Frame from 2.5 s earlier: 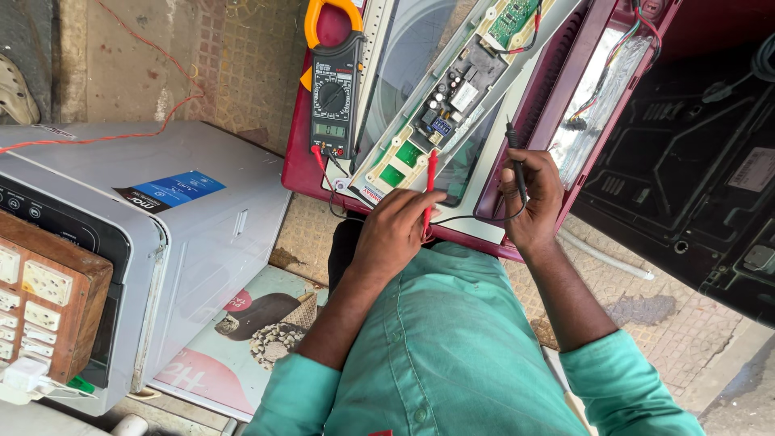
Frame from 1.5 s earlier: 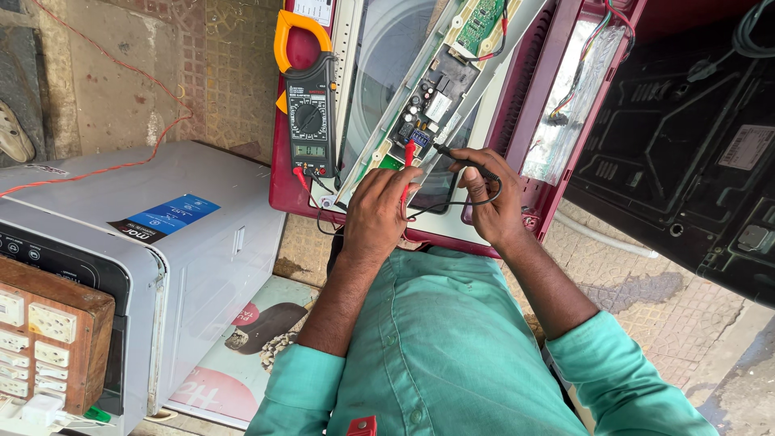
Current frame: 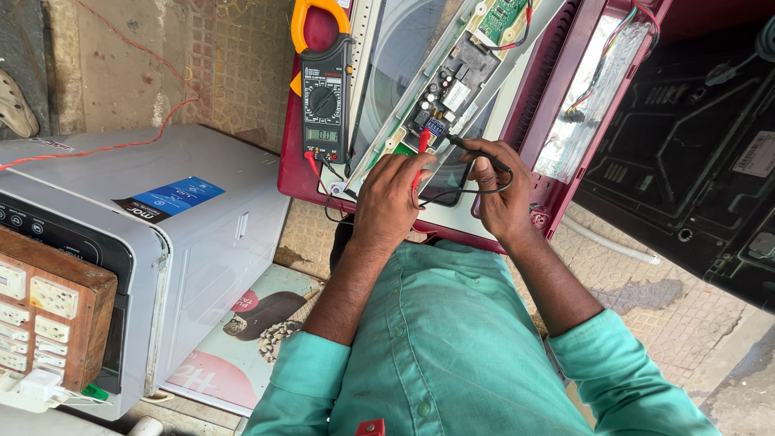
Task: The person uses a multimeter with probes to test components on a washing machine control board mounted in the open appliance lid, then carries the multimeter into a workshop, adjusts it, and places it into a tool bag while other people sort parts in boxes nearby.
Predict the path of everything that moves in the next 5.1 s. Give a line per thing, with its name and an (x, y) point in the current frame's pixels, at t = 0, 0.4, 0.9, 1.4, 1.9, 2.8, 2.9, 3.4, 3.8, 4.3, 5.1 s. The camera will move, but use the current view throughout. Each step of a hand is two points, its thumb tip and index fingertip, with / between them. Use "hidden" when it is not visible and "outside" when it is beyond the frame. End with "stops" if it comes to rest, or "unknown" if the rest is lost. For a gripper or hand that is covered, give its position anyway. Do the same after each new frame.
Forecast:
red test probe with lead: (419, 159) (419, 164) (418, 166) (416, 172) (421, 176) (421, 179) (421, 179) (419, 186) stops
black test probe with lead: (472, 149) (470, 154) (468, 155) (466, 161) (471, 166) (470, 169) (470, 169) (465, 179) (465, 179) (458, 178) (454, 182)
left hand: (422, 181)/(429, 155) (426, 183)/(429, 162) (423, 185)/(427, 163) (418, 193)/(424, 168) (420, 197)/(429, 174) (420, 199)/(429, 177) (419, 200)/(429, 176) (417, 206)/(426, 183) (416, 206)/(426, 183) (416, 202)/(422, 183) (412, 207)/(419, 186)
right hand: (480, 157)/(467, 142) (473, 161)/(464, 148) (472, 162)/(462, 149) (466, 168)/(458, 155) (471, 173)/(463, 160) (470, 174)/(462, 162) (470, 174)/(462, 162) (467, 184)/(457, 170) (464, 183)/(456, 170) (456, 184)/(449, 169) (450, 191)/(446, 175)

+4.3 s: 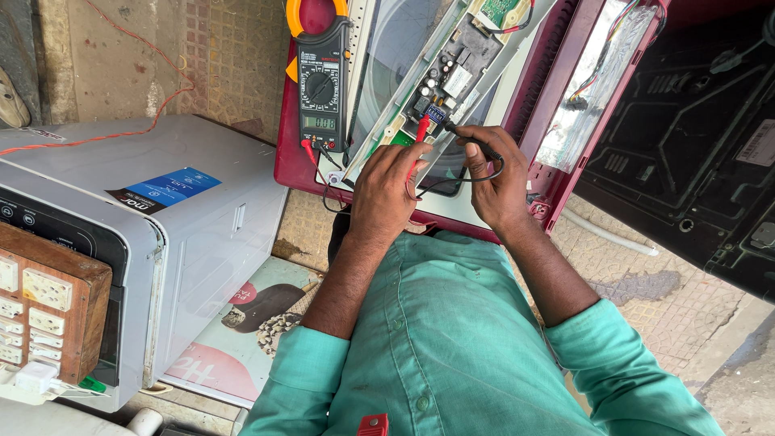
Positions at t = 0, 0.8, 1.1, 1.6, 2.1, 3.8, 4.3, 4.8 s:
clamp multimeter with orange jaws: (320, 75) (320, 75) (320, 75) (320, 75) (16, 109) hidden (27, 178) outside
red test probe with lead: (418, 148) (416, 151) (403, 167) (386, 250) (213, 298) hidden (143, 382) (7, 373)
black test probe with lead: (469, 136) (464, 141) (463, 156) (370, 219) (215, 265) hidden (158, 392) (8, 349)
left hand: (418, 169)/(426, 144) (414, 175)/(423, 148) (396, 195)/(413, 165) (378, 304)/(367, 284) (44, 131)/(15, 118) unknown
right hand: (466, 142)/(458, 127) (460, 151)/(454, 134) (454, 176)/(451, 157) (380, 268)/(364, 251) (208, 305)/(201, 285) (84, 425)/(91, 380) (126, 396)/(137, 359) outside

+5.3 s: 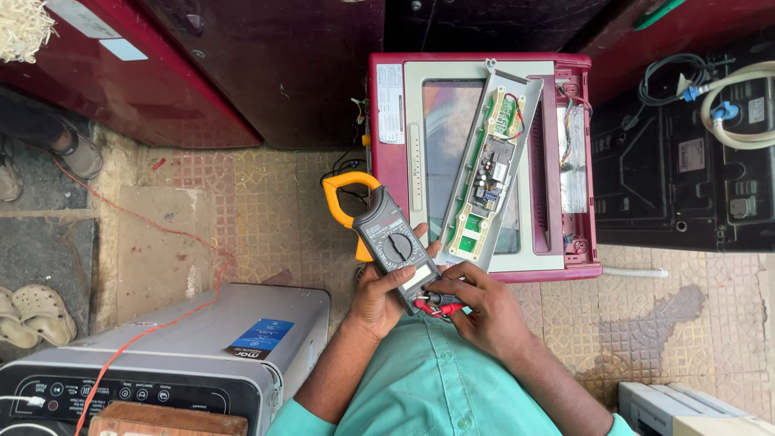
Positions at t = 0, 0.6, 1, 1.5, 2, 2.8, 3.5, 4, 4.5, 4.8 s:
clamp multimeter with orange jaws: (387, 240) (372, 231) (358, 261) (318, 353) outside (129, 392) outside outside outside outside
red test probe with lead: (451, 309) (478, 262) (427, 294) (394, 353) (261, 281) (188, 205) (97, 84) hidden hidden hidden
black test probe with lead: (446, 298) (478, 246) (416, 289) hidden hidden (173, 198) hidden hidden hidden hidden
left hand: (410, 270)/(409, 224) (407, 262)/(384, 223) (399, 280)/(359, 260) (354, 355)/(313, 353) outside (118, 401)/(85, 390) outside outside outside outside
right hand: (455, 311)/(431, 286) (459, 269)/(456, 258) (404, 317)/(394, 284) (377, 373)/(363, 364) (238, 307)/(246, 293) (162, 224)/(179, 222) (96, 103)/(94, 106) (1, 98)/(4, 102) outside outside

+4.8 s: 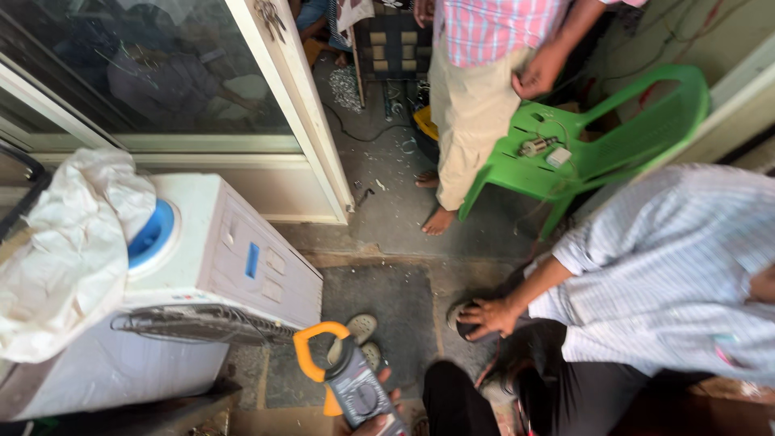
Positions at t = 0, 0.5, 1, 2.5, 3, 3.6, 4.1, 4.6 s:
clamp multimeter with orange jaws: (354, 383) (352, 254) (341, 179) outside outside outside outside outside
red test probe with lead: hidden (470, 278) (419, 151) outside outside outside outside outside
black test probe with lead: hidden hidden (411, 147) hidden hidden outside outside outside
left hand: (389, 409)/(353, 351) (376, 253)/(357, 219) (359, 159)/(343, 143) outside outside outside outside outside
right hand: (503, 399)/(502, 393) (455, 265)/(456, 267) (405, 151)/(414, 157) outside outside outside outside outside

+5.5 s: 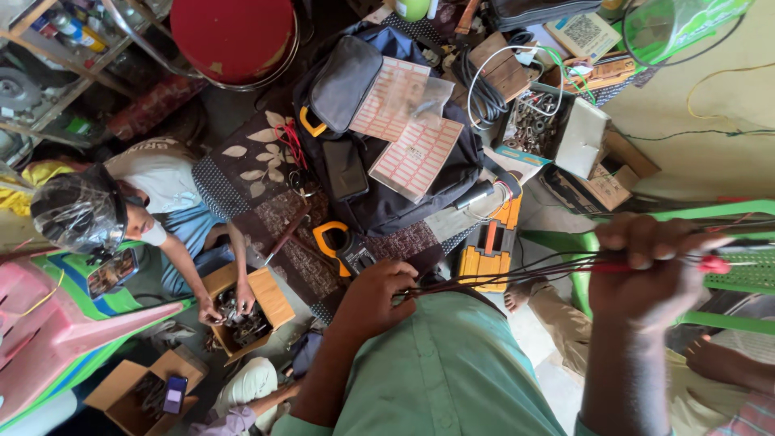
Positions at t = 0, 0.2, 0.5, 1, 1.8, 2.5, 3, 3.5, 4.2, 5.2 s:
red test probe with lead: (672, 264) (692, 258) (700, 245) (580, 265) (481, 310) (410, 336) (375, 350) (357, 368) hidden (360, 318)
black test probe with lead: (714, 251) (721, 244) (734, 228) (588, 247) (467, 307) (396, 343) (370, 363) (357, 381) hidden (352, 321)
left hand: (413, 303)/(413, 289) (411, 311)/(411, 300) (406, 311)/(406, 308) (400, 281)/(404, 277) (435, 272)/(449, 306) (390, 291)/(414, 286) (353, 313)/(372, 303) (340, 332)/(353, 313) (350, 327)/(352, 317) (369, 328)/(378, 317)
right hand: (713, 243)/(651, 268) (741, 237)/(682, 258) (728, 226)/(668, 246) (552, 243)/(550, 246) (433, 317)/(431, 291) (388, 338)/(341, 323) (351, 353)/(297, 359) (344, 382)/(287, 388) (330, 385)/(288, 407) (355, 325)/(332, 324)

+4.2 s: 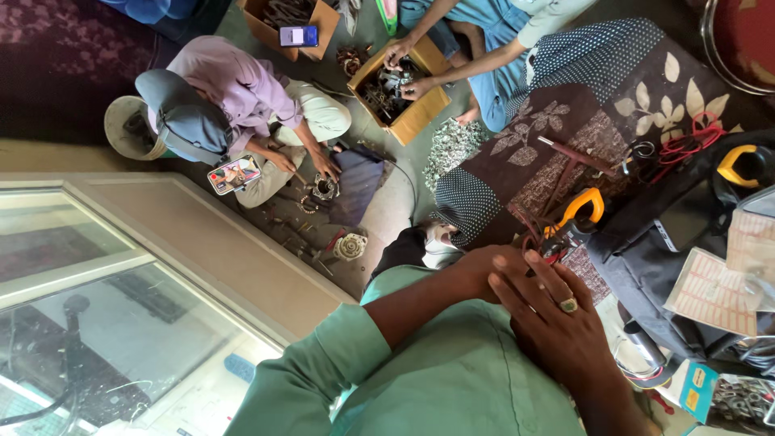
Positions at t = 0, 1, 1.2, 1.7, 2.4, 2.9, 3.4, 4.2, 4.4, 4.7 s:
red test probe with lead: hidden (566, 309) (566, 309) (560, 306) (569, 294) (574, 288) (569, 285) (577, 286) stops
black test probe with lead: hidden (557, 300) (557, 300) (552, 297) (560, 286) (559, 278) stops
left hand: (535, 290)/(533, 282) (564, 324)/(548, 314) (559, 324)/(542, 315) (551, 321)/(540, 312) (559, 305)/(547, 298) (560, 298)/(545, 294) (559, 298)/(552, 286) (563, 298)/(569, 294) (561, 298)/(566, 294) (560, 301)/(563, 297)
right hand: (519, 309)/(498, 276) (559, 306)/(561, 285) (562, 309)/(559, 287) (558, 314)/(553, 285) (552, 304)/(552, 282) (556, 293)/(552, 277) (568, 287)/(563, 265) (567, 284)/(563, 263) (565, 285)/(562, 263) (571, 291)/(568, 267)

